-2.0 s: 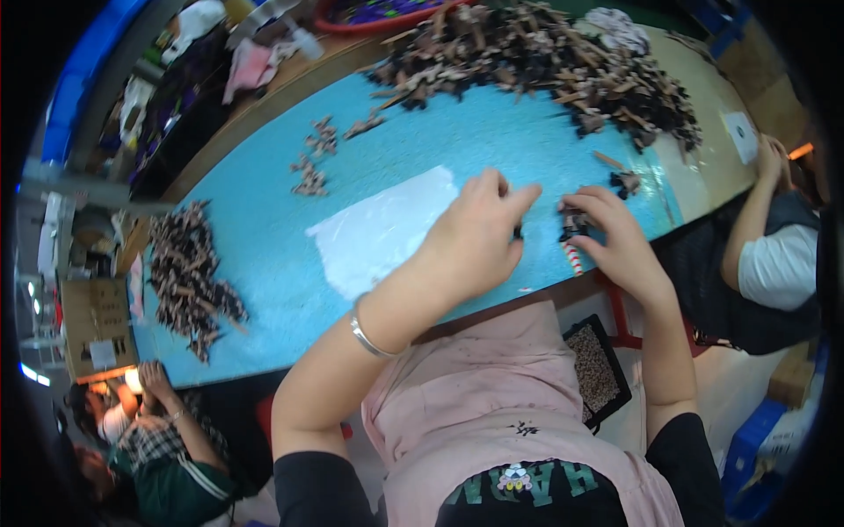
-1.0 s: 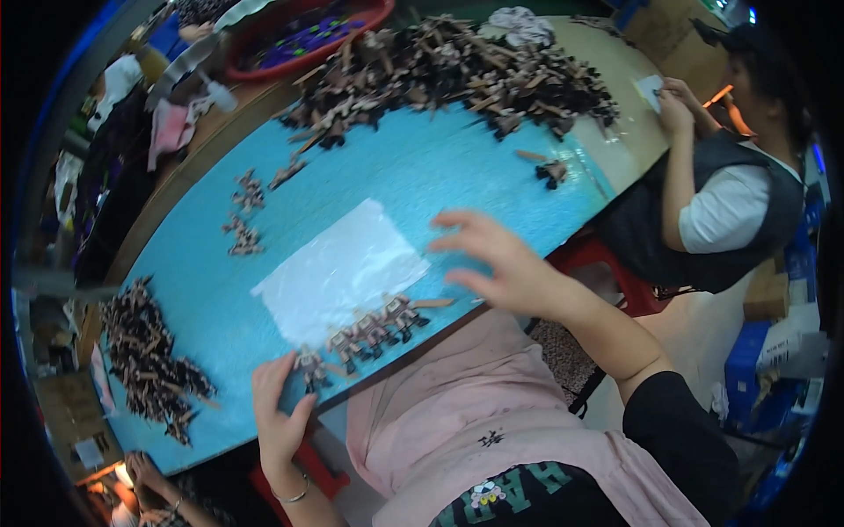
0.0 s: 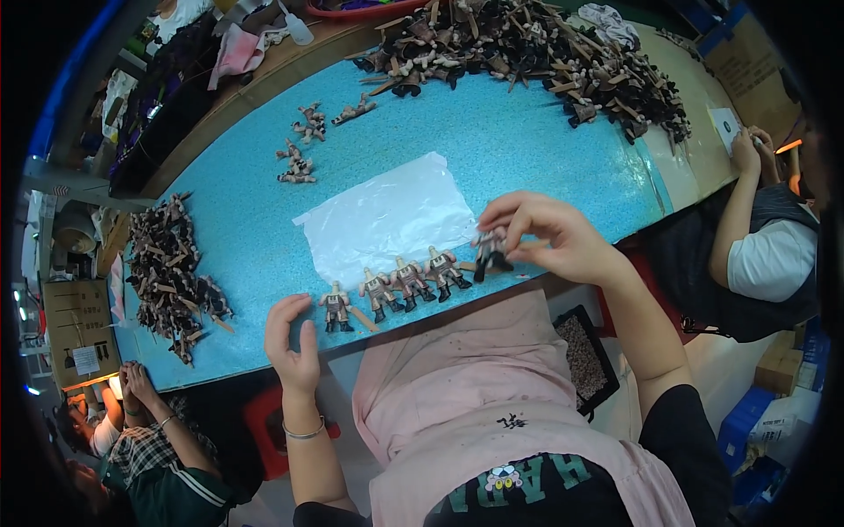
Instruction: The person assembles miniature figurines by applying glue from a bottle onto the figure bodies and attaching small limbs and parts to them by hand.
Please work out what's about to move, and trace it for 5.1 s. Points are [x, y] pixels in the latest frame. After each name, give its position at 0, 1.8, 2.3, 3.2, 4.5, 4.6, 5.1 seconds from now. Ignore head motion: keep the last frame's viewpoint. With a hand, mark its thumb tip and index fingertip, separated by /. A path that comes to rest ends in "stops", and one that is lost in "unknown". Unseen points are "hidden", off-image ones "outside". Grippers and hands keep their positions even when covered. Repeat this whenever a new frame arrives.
white glue bottle with thin nozzle: [297, 29] [297, 29] [297, 29] [312, 23] [430, 386] [438, 386] [450, 374]
left hand: [309, 321]/[308, 304] [337, 389]/[334, 398] [352, 397]/[350, 396] [363, 351]/[360, 338] [406, 403]/[414, 395] [406, 404]/[416, 397] [389, 393]/[394, 388]
right hand: [512, 250]/[516, 244] outside unknown

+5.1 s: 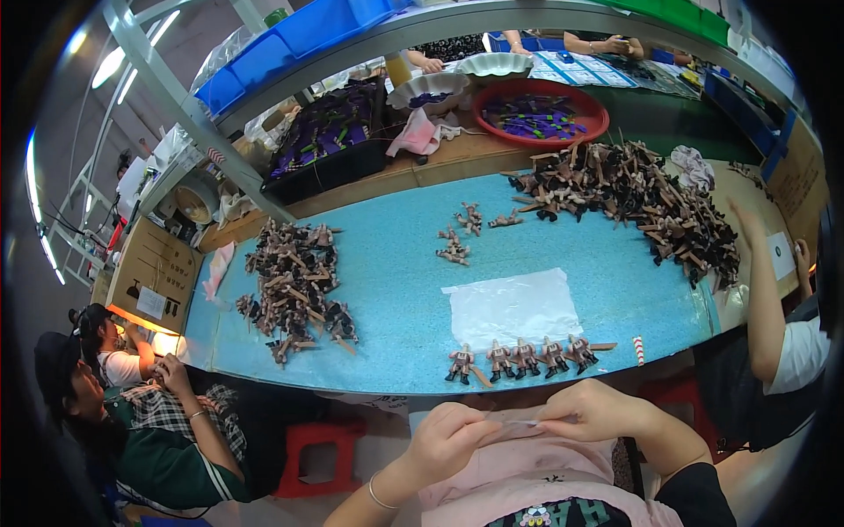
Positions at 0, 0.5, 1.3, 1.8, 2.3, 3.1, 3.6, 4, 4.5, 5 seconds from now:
white glue bottle with thin nozzle: [538, 424] [633, 296] [570, 322] [490, 342] [479, 341] [490, 339] [534, 334] [540, 335] [544, 332] [554, 330]
left hand: [484, 433]/[495, 426] [387, 371]/[393, 365] [378, 364]/[382, 353] [381, 372]/[383, 361] [382, 375]/[383, 364] [379, 376]/[381, 365] [377, 375]/[379, 363] stops
right hand: [545, 432]/[538, 427] [639, 284]/[635, 285] [593, 317]/[600, 306] [523, 365]/[528, 356] [508, 370]/[511, 362] [508, 368]/[510, 360] [564, 363]/[567, 355] [558, 364]/[562, 359] [556, 367]/[560, 361] [564, 365]/[566, 359]

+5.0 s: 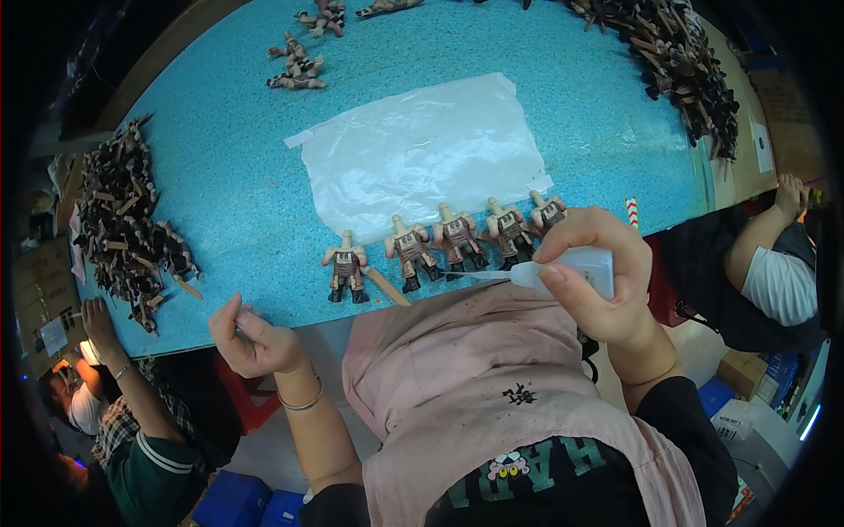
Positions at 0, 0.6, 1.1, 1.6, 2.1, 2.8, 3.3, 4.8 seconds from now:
white glue bottle with thin nozzle: [571, 274] [608, 268] [606, 271] [652, 263] [652, 266] [655, 269] [693, 266] [682, 266]
right hand: [542, 273]/[545, 260] [576, 265]/[580, 256] [573, 271]/[576, 261] [620, 257]/[621, 251] [622, 258]/[624, 253] [624, 265]/[624, 255] [668, 255]/[668, 250] [654, 258]/[655, 250]

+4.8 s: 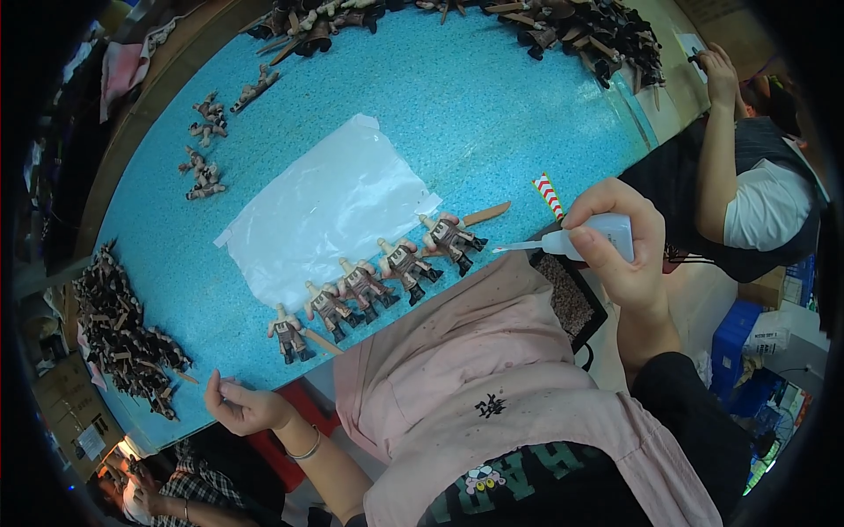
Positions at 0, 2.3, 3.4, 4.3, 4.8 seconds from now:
white glue bottle with thin nozzle: [596, 240] [130, 49] [130, 49] hidden hidden
small beige and brown figurine part: [256, 88] [256, 88] [275, 84] [327, 186] [371, 230]
left hand: [216, 389]/[209, 373] [244, 367]/[238, 359] [249, 386]/[244, 374] [240, 383]/[232, 372] [312, 358]/[274, 314]

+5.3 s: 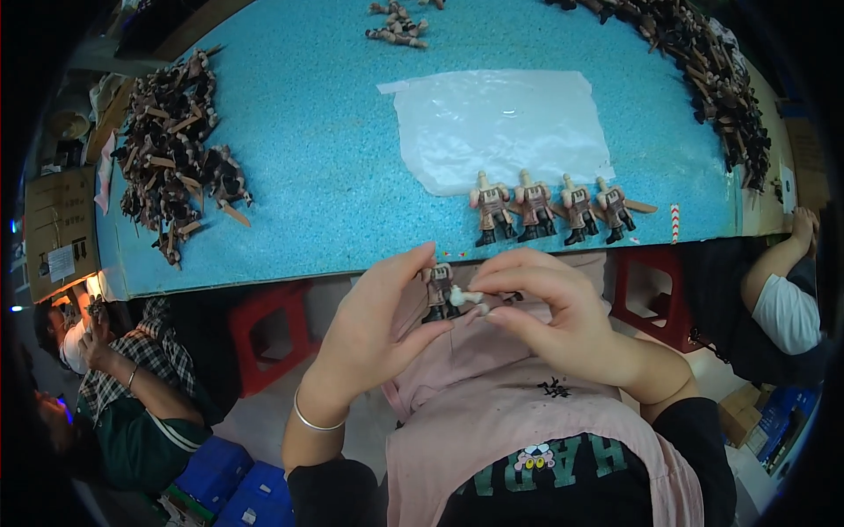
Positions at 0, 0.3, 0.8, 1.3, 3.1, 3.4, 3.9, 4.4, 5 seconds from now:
headless warrior figure with sword: [439, 287] [443, 282] [447, 278] [446, 279] [468, 352] [473, 350] [470, 349] [472, 345] [475, 342]
small beige and brown figurine part: [470, 299] [447, 300] [450, 297] [448, 297] [466, 366] [467, 378] [477, 376] [486, 369] [487, 363]
left hand: [443, 323]/[427, 246] [453, 323]/[437, 240] [445, 311]/[438, 244] [431, 298]/[431, 275] [482, 376]/[467, 343] [480, 394]/[471, 329] [485, 394]/[480, 340] [493, 387]/[482, 331] [493, 378]/[482, 330]
right hand: [500, 312]/[481, 287] [470, 317]/[453, 289] [469, 314]/[459, 286] [469, 316]/[457, 291] [488, 377]/[489, 361] [493, 373]/[488, 341] [489, 369]/[466, 328] [493, 359]/[473, 330] [494, 355]/[474, 333]

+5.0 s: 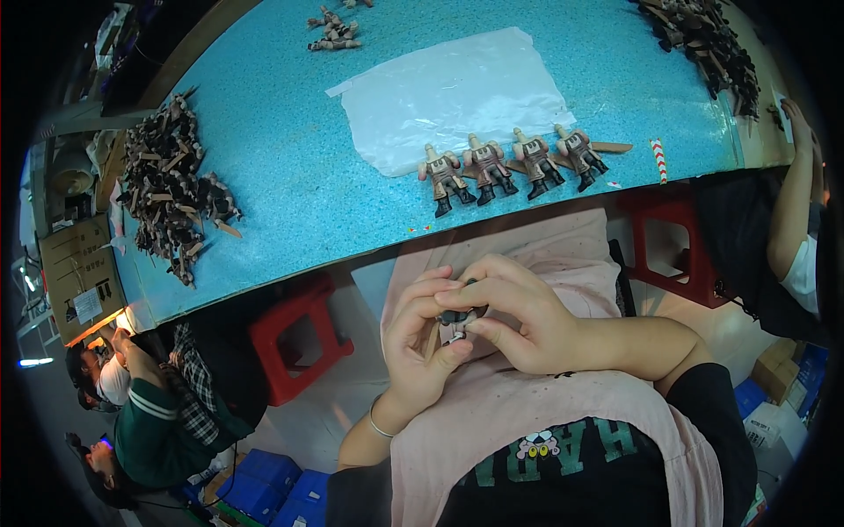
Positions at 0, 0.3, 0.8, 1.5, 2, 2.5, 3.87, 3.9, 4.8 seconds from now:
headless warrior figure with sword: [455, 314] [453, 307] [402, 280] [356, 252] [350, 257] [349, 256] [249, 237] [234, 236] hidden
small beige and brown figurine part: [458, 331] [456, 323] [404, 300] [365, 261] [352, 272] [353, 269] [255, 248] [240, 245] hidden
small beige and brown figurine part: [335, 45] [335, 45] [335, 45] [362, 39] [367, 0] [464, 54] [584, 88] [589, 95] [520, 220]
left hand: [474, 348]/[462, 300] [473, 340]/[461, 295] [420, 316]/[413, 277] [371, 277]/[363, 243] [365, 278]/[358, 250] [356, 281]/[354, 252] [262, 246]/[234, 230] [245, 247]/[219, 234] [434, 225]/[417, 154]
right hand: [476, 325]/[444, 302] [475, 318]/[445, 294] [433, 195]/[389, 168] [381, 35]/[370, 38] [390, 7]/outside [480, 61]/[460, 53] [597, 68]/[564, 71] [602, 69]/[566, 74] [541, 230]/[521, 213]

